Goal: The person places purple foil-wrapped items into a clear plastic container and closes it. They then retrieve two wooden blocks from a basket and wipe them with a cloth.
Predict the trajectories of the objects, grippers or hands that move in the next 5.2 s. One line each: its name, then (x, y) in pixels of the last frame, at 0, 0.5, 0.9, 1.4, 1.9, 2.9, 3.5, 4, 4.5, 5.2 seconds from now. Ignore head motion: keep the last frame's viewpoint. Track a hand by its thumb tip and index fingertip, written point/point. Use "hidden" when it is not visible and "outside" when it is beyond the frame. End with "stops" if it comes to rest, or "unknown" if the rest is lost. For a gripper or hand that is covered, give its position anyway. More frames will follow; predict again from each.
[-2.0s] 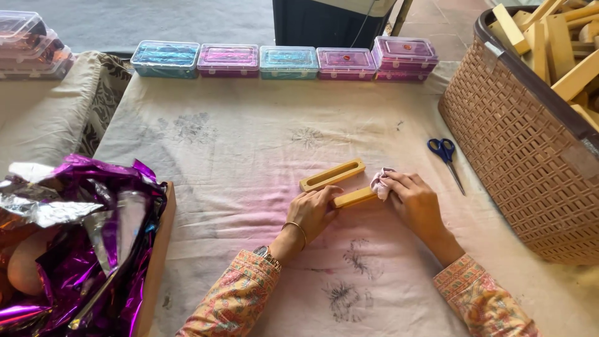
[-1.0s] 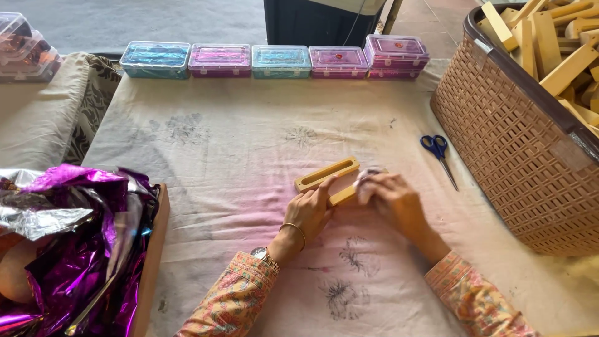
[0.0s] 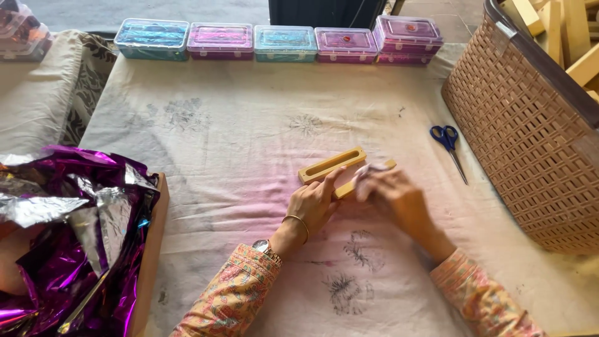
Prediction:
small pale pink cloth: (367, 180) (357, 188) (369, 179) (379, 172) (356, 198) (362, 182) (362, 191) (352, 198) (352, 198) (368, 177)
left hand: (338, 201)/(340, 164) (338, 201)/(340, 165) (337, 202)/(337, 160) (340, 198)/(338, 183) (344, 208)/(340, 194) (346, 203)/(342, 187) (350, 212)/(348, 202) (349, 212)/(337, 192) (346, 211)/(337, 194) (339, 197)/(340, 187)
right hand: (376, 188)/(372, 177) (371, 194)/(362, 186) (377, 192)/(369, 181) (390, 183)/(382, 168) (365, 205)/(362, 194) (375, 196)/(369, 186) (376, 194)/(369, 186) (362, 207)/(356, 198) (360, 207)/(350, 195) (380, 194)/(370, 178)

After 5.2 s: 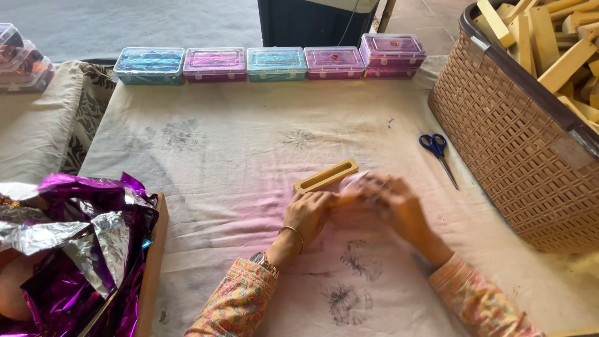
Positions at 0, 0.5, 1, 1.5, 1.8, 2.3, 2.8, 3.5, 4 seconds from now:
slotted wooden block: (358, 194) (359, 190) (360, 190) (356, 187) (357, 189) (357, 192) (358, 187) (371, 200) (364, 202)
small pale pink cloth: (358, 185) (343, 199) (343, 198) (362, 184) (354, 185) (361, 181) (352, 198) (353, 199) (373, 191)
left hand: (332, 206)/(332, 197) (332, 214)/(334, 184) (335, 213)/(336, 182) (333, 212)/(334, 181) (333, 213)/(334, 181) (335, 212)/(335, 180) (341, 218)/(349, 189) (344, 218)/(338, 192) (345, 219)/(337, 186)
right hand: (370, 201)/(360, 186) (363, 208)/(352, 194) (361, 210)/(350, 197) (374, 201)/(363, 185) (365, 202)/(354, 186) (373, 198)/(364, 183) (361, 207)/(358, 203) (358, 213)/(354, 203) (379, 204)/(374, 197)

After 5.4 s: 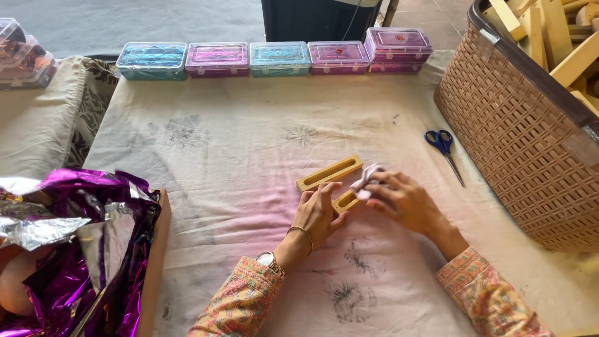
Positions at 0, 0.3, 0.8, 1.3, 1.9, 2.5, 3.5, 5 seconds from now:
small pale pink cloth: (368, 181) (382, 177) (375, 179) (378, 177) (346, 200) (373, 177) (381, 176) (362, 194)
left hand: (347, 212)/(335, 183) (348, 211)/(339, 186) (339, 210)/(333, 183) (339, 208)/(339, 185) (343, 213)/(339, 181) (345, 210)/(340, 186) (338, 208)/(346, 198) (345, 219)/(334, 196)
right hand: (368, 204)/(364, 191) (380, 189)/(380, 180) (375, 193)/(370, 184) (378, 191)/(372, 182) (355, 209)/(346, 198) (373, 192)/(365, 182) (383, 190)/(375, 177) (366, 200)/(359, 187)

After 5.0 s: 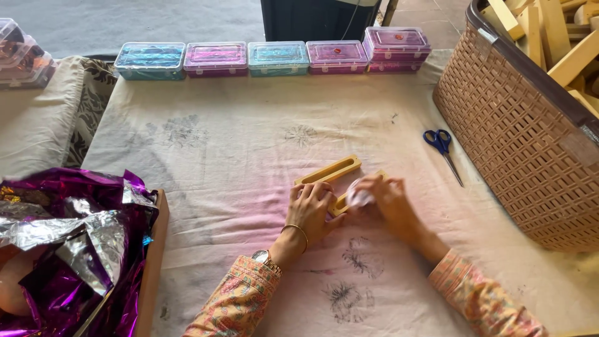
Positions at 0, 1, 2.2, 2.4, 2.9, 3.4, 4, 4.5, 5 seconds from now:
slotted wooden block: (358, 193) (355, 191) (294, 163) stops
slotted wooden block: (328, 173) (328, 173) (350, 186) (357, 193) (362, 193) (365, 194) (362, 193) stops
small pale pink cloth: (359, 194) (400, 170) (391, 173) (353, 202) (347, 202) (345, 204) (369, 186) (374, 182) (374, 176)
left hand: (343, 219)/(331, 196) (339, 209)/(327, 196) (350, 217)/(344, 196) (347, 223)/(346, 190) (344, 226)/(342, 185) (345, 219)/(340, 179) (347, 217)/(340, 177) stops
right hand: (363, 200)/(356, 187) (401, 178)/(394, 170) (398, 179)/(393, 165) (361, 205)/(362, 191) (352, 212)/(351, 203) (357, 213)/(350, 202) (373, 199)/(366, 190) (375, 195)/(366, 180) (377, 190)/(369, 177)

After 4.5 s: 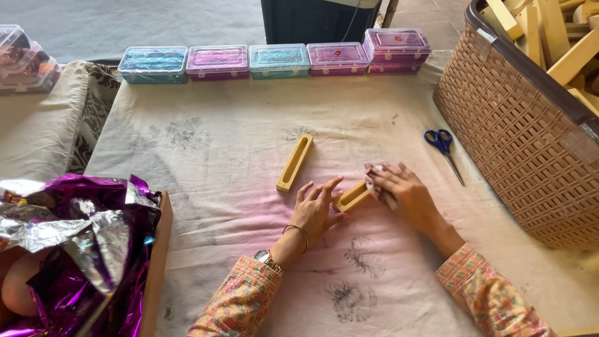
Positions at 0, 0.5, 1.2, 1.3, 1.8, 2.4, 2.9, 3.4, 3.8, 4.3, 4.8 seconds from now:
small pale pink cloth: (374, 181) (374, 175) (347, 198) (351, 193) (358, 190) (347, 200) (347, 200) (374, 180) (349, 191) (376, 173) (370, 177)
left hand: (347, 215)/(338, 174) (345, 215)/(336, 174) (346, 216)/(337, 173) (344, 215)/(336, 173) (345, 214)/(337, 174) (343, 215)/(337, 173) (344, 214)/(336, 174) (344, 214)/(334, 171) (344, 213)/(337, 173) (345, 208)/(335, 199) (334, 200)/(331, 186)
right hand: (375, 194)/(366, 179) (377, 189)/(369, 176) (356, 206)/(351, 198) (364, 202)/(357, 193) (368, 199)/(363, 191) (357, 204)/(351, 191) (360, 207)/(353, 198) (371, 192)/(367, 181) (361, 203)/(353, 191) (387, 183)/(379, 167) (370, 190)/(365, 177)

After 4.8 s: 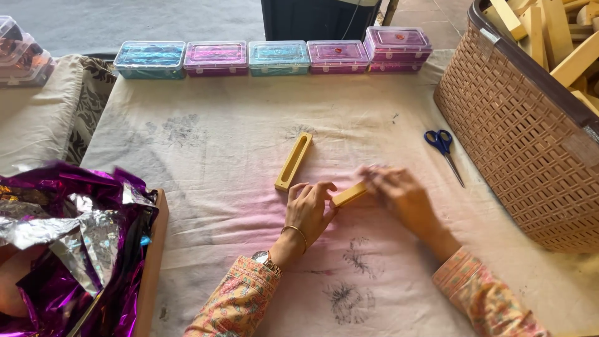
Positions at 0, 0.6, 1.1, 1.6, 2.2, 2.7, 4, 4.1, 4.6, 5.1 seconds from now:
small pale pink cloth: (371, 177) (379, 170) (383, 168) (377, 174) (378, 176) (374, 177) (372, 175) (372, 174) (368, 176) (356, 188)
left hand: (333, 200)/(331, 186) (332, 203)/(331, 181) (335, 206)/(333, 181) (335, 205)/(332, 179) (341, 210)/(340, 191) stops
right hand: (370, 191)/(365, 177) (377, 186)/(375, 175) (382, 182)/(383, 175) (382, 189)/(375, 176) (380, 190)/(376, 180) (374, 189)/(371, 179) (367, 190)/(365, 178) (369, 189)/(368, 178) (370, 188)/(366, 177) (366, 195)/(354, 184)

